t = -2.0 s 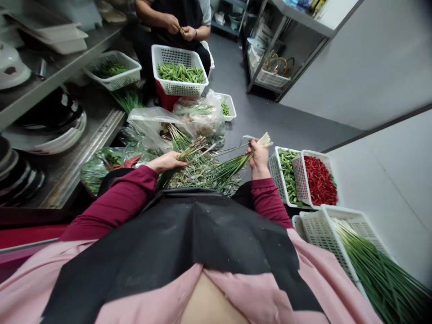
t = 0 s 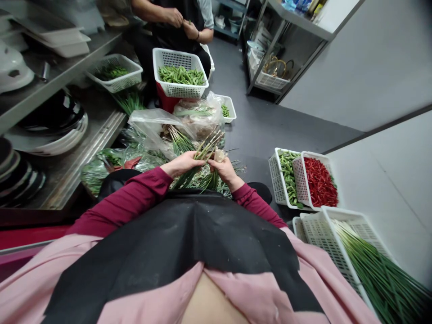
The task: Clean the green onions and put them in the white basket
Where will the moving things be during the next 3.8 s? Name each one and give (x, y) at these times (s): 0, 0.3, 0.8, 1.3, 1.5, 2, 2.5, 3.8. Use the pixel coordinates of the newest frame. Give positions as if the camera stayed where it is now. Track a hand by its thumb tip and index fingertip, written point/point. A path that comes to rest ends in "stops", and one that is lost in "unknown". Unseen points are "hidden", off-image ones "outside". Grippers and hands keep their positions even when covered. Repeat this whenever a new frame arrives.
bunch of untrimmed green onions: (198, 157) (195, 156) (173, 153) (192, 160) (191, 157) (190, 157) (198, 159) (196, 162)
bunch of peeled green onions: (215, 173) (216, 173) (241, 166) (217, 169) (224, 165) (218, 170) (216, 174) (221, 168)
left hand: (208, 165)/(207, 161) (208, 160)/(205, 158) (186, 156)/(181, 154) (204, 162)/(200, 160) (203, 158)/(204, 158) (204, 160)/(204, 159) (208, 166)/(206, 167) (207, 169)/(204, 169)
right hand: (206, 159)/(207, 158) (207, 159)/(209, 160) (247, 146)/(249, 147) (213, 150)/(212, 151) (225, 144)/(222, 150) (210, 155)/(212, 156) (208, 159)/(211, 161) (218, 148)/(220, 150)

